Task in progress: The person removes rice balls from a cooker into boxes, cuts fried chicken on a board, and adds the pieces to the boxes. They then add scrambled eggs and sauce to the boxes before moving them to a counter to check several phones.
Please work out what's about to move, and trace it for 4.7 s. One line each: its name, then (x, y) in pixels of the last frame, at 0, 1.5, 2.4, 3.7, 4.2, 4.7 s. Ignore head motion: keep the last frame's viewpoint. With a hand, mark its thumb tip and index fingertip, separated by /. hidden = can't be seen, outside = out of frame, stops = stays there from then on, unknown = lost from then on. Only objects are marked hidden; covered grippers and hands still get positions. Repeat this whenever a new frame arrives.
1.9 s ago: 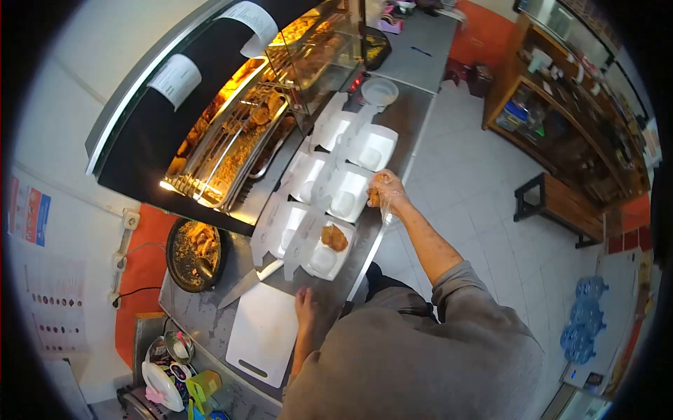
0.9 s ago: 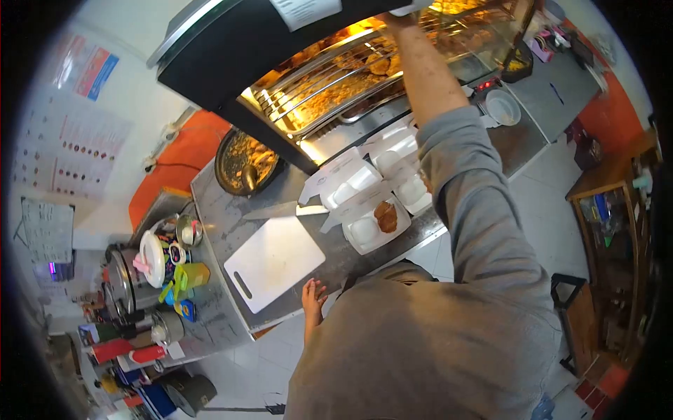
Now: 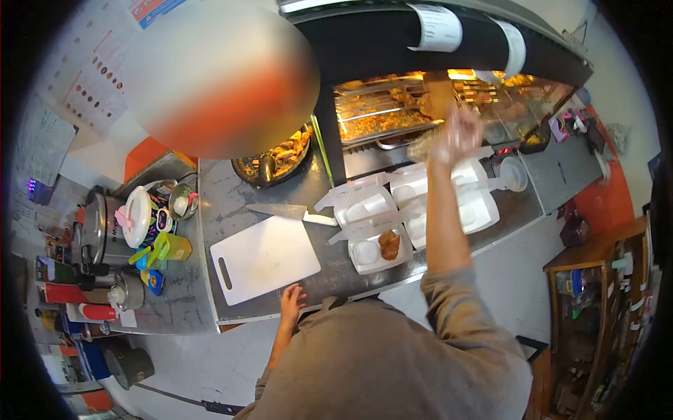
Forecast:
white-handled kitchen knife: (292, 212) (260, 275) (264, 259) (274, 228) stops
fried chicken piece: (426, 145) (266, 266) (266, 266) (254, 270) (265, 257) (430, 228)
left hand: (296, 288)/(297, 285) (249, 248)/(248, 244) (254, 228)/(254, 227) (197, 313)/(197, 314) (215, 326)/(217, 325) (288, 286)/(289, 284)
right hand: (450, 107)/(460, 116) (267, 287)/(273, 284) (277, 277)/(274, 263) (239, 278)/(236, 268) (252, 250)/(255, 251) (431, 213)/(427, 208)

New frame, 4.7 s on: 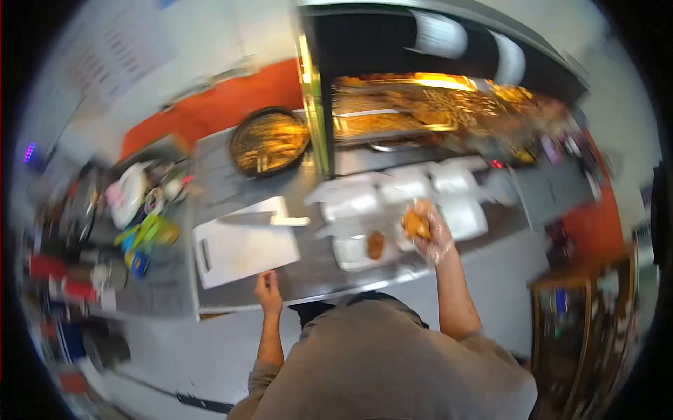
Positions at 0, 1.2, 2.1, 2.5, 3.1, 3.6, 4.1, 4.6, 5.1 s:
white-handled kitchen knife: (265, 218) (265, 218) (265, 218) (265, 218) (262, 215) (246, 257) (240, 249) (250, 242) (254, 229)
fried chicken piece: (416, 225) (468, 217) stops
fried chicken piece: hidden hidden (427, 117) (280, 229) (245, 244) stops
left hand: (271, 275)/(271, 274) (293, 322)/(294, 319) (273, 311)/(274, 310) (228, 297)/(230, 297) (190, 288)/(193, 288) (233, 229)/(232, 224) (229, 218)/(228, 215) (239, 213)/(239, 210) (241, 199)/(241, 198)
right hand: (419, 209)/(415, 205) (436, 83)/(436, 77) (447, 82)/(454, 81) (281, 229)/(287, 219) (267, 221)/(265, 211) (256, 264)/(254, 257) (254, 257)/(250, 251) (264, 253)/(260, 243) (260, 236)/(259, 229)

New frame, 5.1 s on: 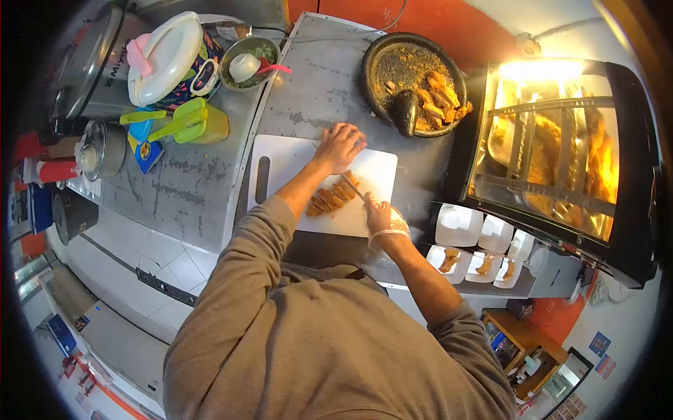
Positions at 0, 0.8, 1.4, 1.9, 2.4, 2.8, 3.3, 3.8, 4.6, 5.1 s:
white-handled kitchen knife: (351, 185) (373, 153) (373, 153) (373, 153) (373, 153) (373, 153) (373, 153) (373, 153) (370, 151) (336, 204)
fried chicken piece: (332, 196) (332, 196) (316, 195) (472, 246) (466, 223) stops
fried chicken piece: hidden hidden hidden hidden hidden hidden (566, 176) (511, 225) (344, 194) (344, 194)
left hand: (361, 147)/(357, 140) (252, 226)/(249, 224) (252, 237)/(251, 233) (295, 244)/(292, 242) (358, 262)/(351, 258) (339, 279)/(332, 275) (340, 279)/(334, 275) (314, 264)/(311, 263) (237, 260)/(236, 257) (354, 180)/(353, 173)
right hand: (366, 210)/(365, 196) (373, 175)/(381, 171) (313, 200)/(316, 192) (478, 253)/(483, 249) (547, 246)/(550, 239) (597, 240)/(599, 223) (602, 215)/(601, 204) (541, 283)/(541, 260) (398, 180)/(398, 167) (347, 233)/(351, 231)

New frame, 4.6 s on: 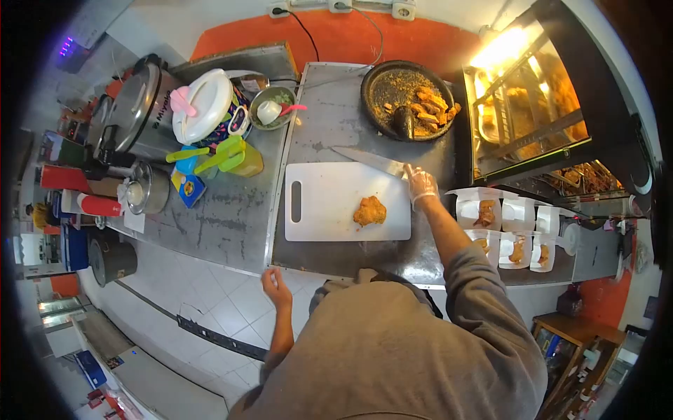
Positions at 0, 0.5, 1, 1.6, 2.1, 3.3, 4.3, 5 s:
white-handled kitchen knife: (383, 164) (362, 211) (366, 203) (368, 190) (380, 180) (390, 166) (389, 168) (382, 165)
fried chicken piece: (369, 212) (369, 212) (369, 212) (369, 212) (369, 212) (355, 201) (520, 221) (520, 221)
left hand: (278, 269)/(277, 269) (372, 183)/(369, 178) (381, 172)/(376, 166) (382, 159)/(375, 156) (391, 147)/(384, 145) (310, 236)/(304, 233) (389, 275)/(385, 274) (353, 271)/(349, 270)
right hand: (410, 180)/(408, 170) (375, 234)/(378, 233) (383, 228)/(385, 218) (383, 214)/(386, 211) (393, 196)/(395, 195) (356, 207)/(356, 198) (444, 209)/(443, 205) (452, 195)/(454, 191)

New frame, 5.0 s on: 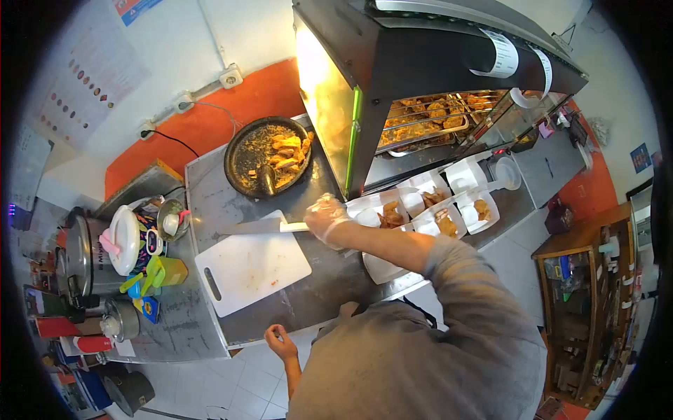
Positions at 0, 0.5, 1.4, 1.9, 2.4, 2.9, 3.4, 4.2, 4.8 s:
white-handled kitchen knife: (269, 226) (264, 226) (264, 226) (264, 226) (264, 226) (261, 224) (257, 270) (250, 255) (259, 243)
fried chicken piece: hidden hidden hidden (408, 100) (292, 239) (263, 261) stops
left hand: (280, 327)/(279, 328) (307, 297)/(304, 297) (336, 300)/(332, 299) (328, 313)/(324, 313) (269, 316)/(266, 315) (213, 314)/(210, 313) (246, 241)/(243, 237) (248, 226)/(245, 222) (254, 215)/(250, 207)
right hand: (317, 227)/(319, 221) (445, 197)/(445, 197) (419, 81)/(415, 63) (411, 82)/(412, 63) (297, 245)/(292, 238) (273, 234)/(275, 226) (273, 283)/(274, 276) (267, 263)/(269, 260) (274, 249)/(277, 247)

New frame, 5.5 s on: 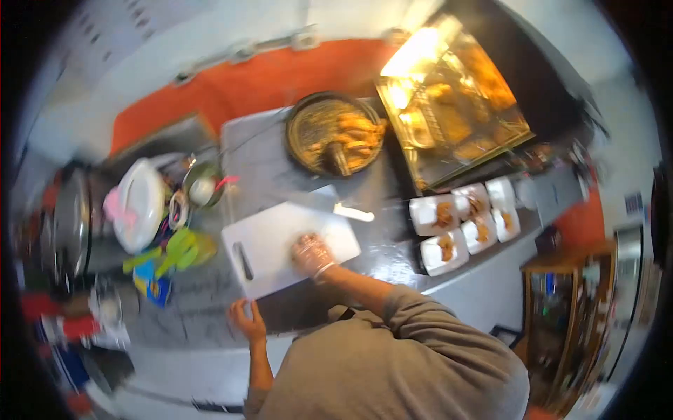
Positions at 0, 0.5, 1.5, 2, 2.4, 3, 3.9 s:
white-handled kitchen knife: (327, 205) (327, 205) (327, 205) (316, 202) (357, 181) (299, 193) (315, 172)
white plastic cutting board: (290, 243) (290, 243) (290, 243) (288, 243) (296, 264) (289, 172) (291, 180)
fried chicken piece: (306, 250) (373, 235) (499, 191) stops
left hand: (253, 302)/(247, 301) (287, 287)/(280, 286) (260, 297)/(247, 298) (246, 280)/(238, 280) (262, 317)/(256, 312) (274, 217)/(267, 213) (276, 228)/(269, 224)
right hand: (294, 259)/(296, 250) (376, 232)/(376, 222) (486, 216)/(482, 220) (348, 215)/(348, 208) (396, 225)/(399, 222) (336, 210)/(339, 206) (351, 193)/(354, 188)

